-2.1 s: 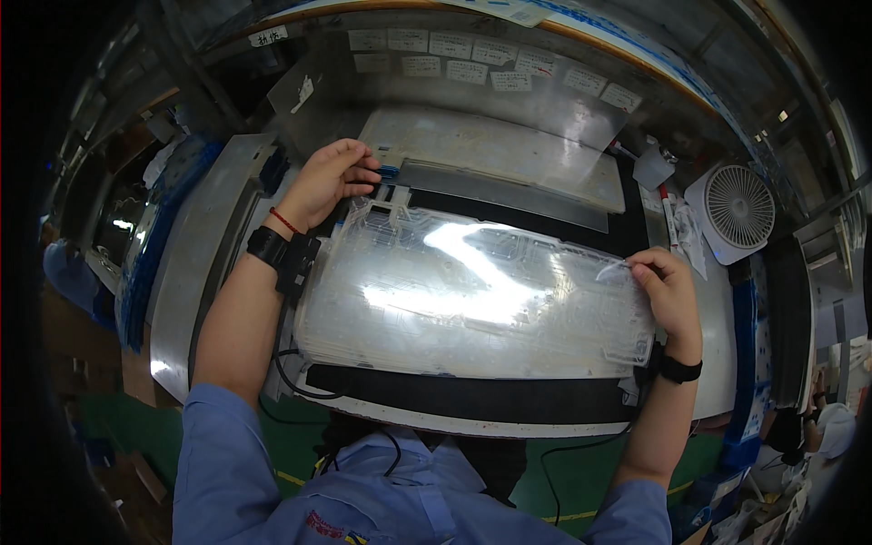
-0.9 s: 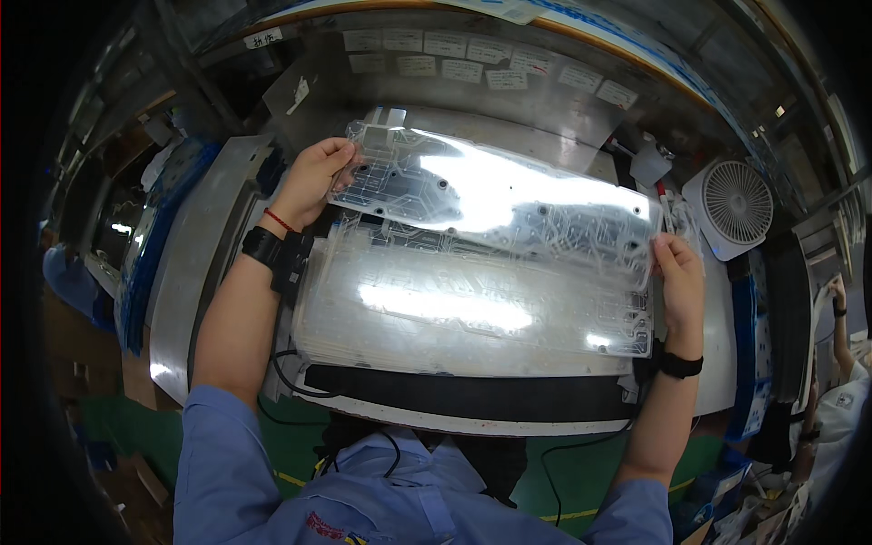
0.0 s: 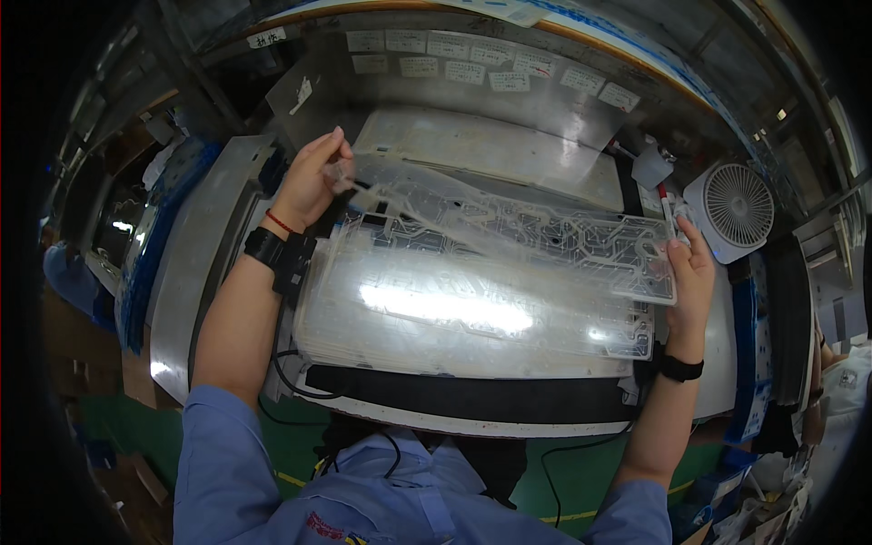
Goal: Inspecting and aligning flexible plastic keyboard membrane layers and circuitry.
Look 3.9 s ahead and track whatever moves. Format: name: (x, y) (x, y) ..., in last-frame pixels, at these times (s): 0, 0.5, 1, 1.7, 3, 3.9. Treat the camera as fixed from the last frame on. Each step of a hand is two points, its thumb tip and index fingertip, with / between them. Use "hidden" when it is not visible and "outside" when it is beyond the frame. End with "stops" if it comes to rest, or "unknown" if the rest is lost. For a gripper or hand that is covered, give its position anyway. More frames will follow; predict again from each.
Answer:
clear keyboard circuit membrane: (511, 229) (514, 218) (518, 201) (498, 157) hidden hidden
clear keyboard circuit membrane: (490, 286) (490, 286) (490, 286) (490, 286) (507, 199) (520, 194)
left hand: (336, 130)/(347, 152) (369, 151)/(378, 148) (363, 151)/(376, 156) (347, 139)/(357, 136) (357, 142)/(367, 151) (363, 150)/(370, 152)
right hand: (672, 239)/(676, 219) (670, 243)/(671, 227) (670, 243)/(673, 225) (653, 246)/(649, 237) (666, 240)/(656, 246) (671, 241)/(681, 216)

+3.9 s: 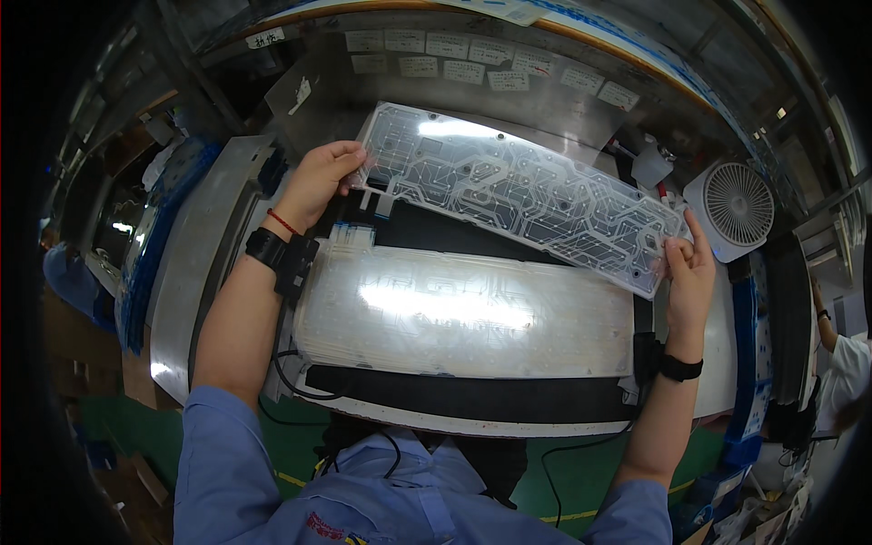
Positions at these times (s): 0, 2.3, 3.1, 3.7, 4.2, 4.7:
clear keyboard circuit membrane: (520, 193) (495, 155) stops
clear keyboard circuit membrane: (470, 311) (470, 311) (473, 308) (485, 273) (485, 276) (493, 239)
left hand: (363, 150)/(370, 152) (343, 141)/(355, 138) (346, 140)/(359, 140) (382, 179)/(391, 178) (379, 174)/(391, 173) (359, 142)/(377, 157)
right hand: (671, 240)/(681, 216) (628, 262)/(627, 258) (624, 283)/(622, 282) (636, 263)/(633, 254) (637, 262)/(634, 259) (653, 248)/(649, 249)

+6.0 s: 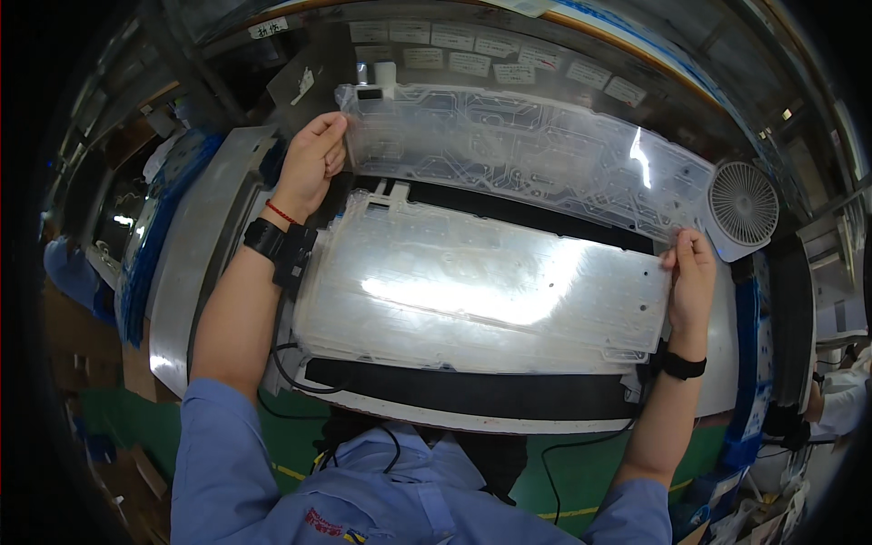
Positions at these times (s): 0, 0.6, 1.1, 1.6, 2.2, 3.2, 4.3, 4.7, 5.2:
clear keyboard circuit membrane: (525, 153) (520, 205) (497, 145) (497, 145) (497, 145) hidden hidden hidden hidden
clear keyboard circuit membrane: (499, 272) (499, 272) (499, 272) (494, 271) (504, 219) (514, 172) (501, 159) (496, 145) (496, 145)
left hand: (335, 123)/(350, 132) (367, 147)/(373, 151) (345, 131)/(354, 128) (341, 131)/(350, 128) (367, 139)/(379, 153) (349, 130)/(360, 137) (344, 132)/(356, 131) (343, 131)/(357, 128) (340, 128)/(350, 124)
right hand: (683, 233)/(670, 232) (682, 235)/(679, 220) (662, 239)/(660, 223) (638, 263)/(634, 250) (657, 244)/(654, 239) (676, 234)/(667, 236) (678, 233)/(677, 216) (641, 257)/(642, 233) (637, 264)/(634, 252)

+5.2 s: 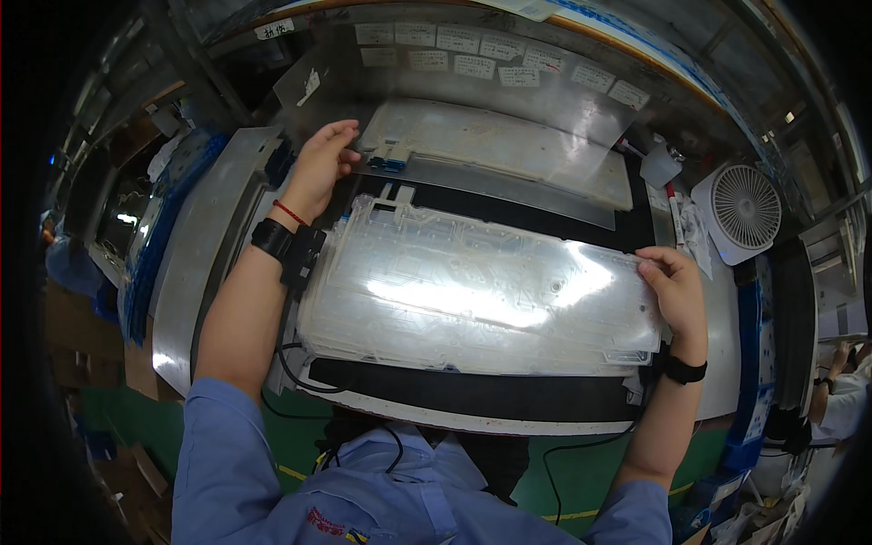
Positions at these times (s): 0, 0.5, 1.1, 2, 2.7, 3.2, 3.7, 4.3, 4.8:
clear keyboard circuit membrane: (499, 275) (498, 276) (498, 274) (514, 212) (518, 178) (534, 166) (517, 227) (524, 209) (501, 150)
left hand: (347, 129)/(357, 125) (349, 131)/(362, 129) (356, 135)/(370, 135) (371, 141)/(379, 146) (361, 135)/(370, 140) (356, 131)/(367, 138) (346, 124)/(358, 141) (376, 149)/(386, 152) (349, 131)/(360, 128)
right hand: (641, 267)/(638, 255) (636, 272)/(638, 257) (644, 261)/(641, 251) (675, 238)/(669, 232) (678, 237)/(668, 240) (690, 237)/(679, 238) (684, 240)/(687, 220) (684, 243)/(685, 225) (661, 246)/(665, 228)

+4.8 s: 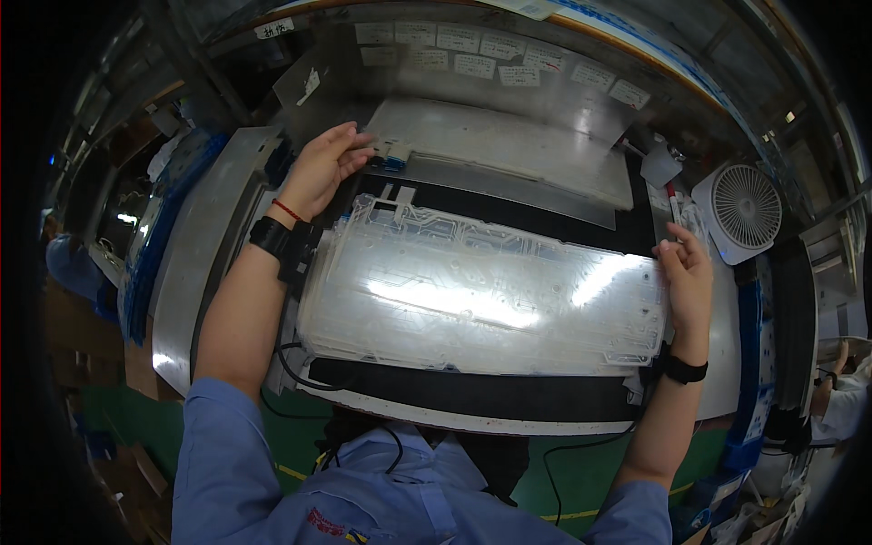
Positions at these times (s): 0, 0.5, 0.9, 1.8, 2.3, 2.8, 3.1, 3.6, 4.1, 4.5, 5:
clear keyboard circuit membrane: (499, 277) (498, 276) (503, 245) (519, 184) (521, 179) (526, 195) (527, 198) (504, 148) (504, 148) (504, 148) hidden
clear keyboard circuit membrane: hidden hidden hidden (496, 280) (496, 280) (496, 280) (496, 280) (496, 280) (497, 271) (511, 222) (515, 191)
left hand: (349, 130)/(360, 127) (347, 131)/(357, 129) (362, 131)/(384, 140) (365, 134)/(375, 141) (356, 129)/(369, 137) (360, 130)/(376, 131) (370, 144)/(383, 145) (350, 133)/(359, 129) (348, 132)/(359, 136) (375, 144)/(386, 159) (367, 136)/(375, 143)
right hand: (662, 246)/(666, 228) (644, 268)/(643, 256) (658, 253)/(657, 249) (685, 237)/(674, 238) (689, 238)/(678, 239) (687, 239)/(689, 225) (682, 240)/(689, 219) (674, 240)/(671, 225) (650, 256)/(648, 253) (666, 246)/(662, 243) (677, 237)/(667, 242)

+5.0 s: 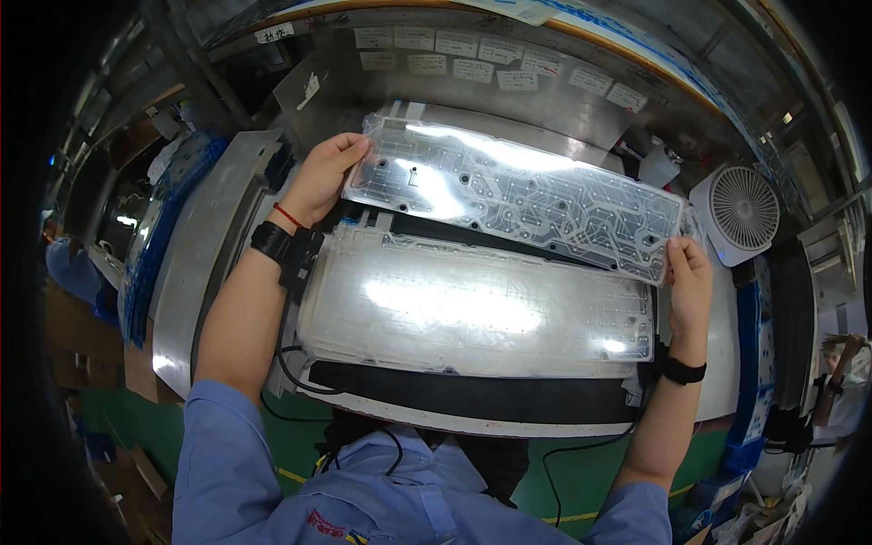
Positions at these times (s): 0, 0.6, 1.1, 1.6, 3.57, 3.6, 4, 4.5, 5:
clear keyboard circuit membrane: (512, 195) (524, 171) (526, 195) (501, 153) hidden hidden hidden hidden hidden
clear keyboard circuit membrane: (485, 300) (485, 300) (485, 300) (485, 300) (515, 200) (515, 200) (518, 200) (526, 172) (525, 195)
left hand: (366, 141)/(374, 147) (345, 128)/(362, 139) (372, 148)/(379, 152) (349, 135)/(357, 130) (364, 142)/(373, 150) (364, 142)/(373, 150) (365, 141)/(372, 150) (340, 124)/(359, 135) (367, 146)/(378, 148)
right hand: (674, 239)/(664, 244) (704, 239)/(691, 239) (679, 243)/(691, 217) (660, 246)/(661, 233) (679, 238)/(665, 246) (679, 238)/(665, 246) (685, 238)/(671, 244) (700, 242)/(687, 243) (673, 244)/(689, 216)

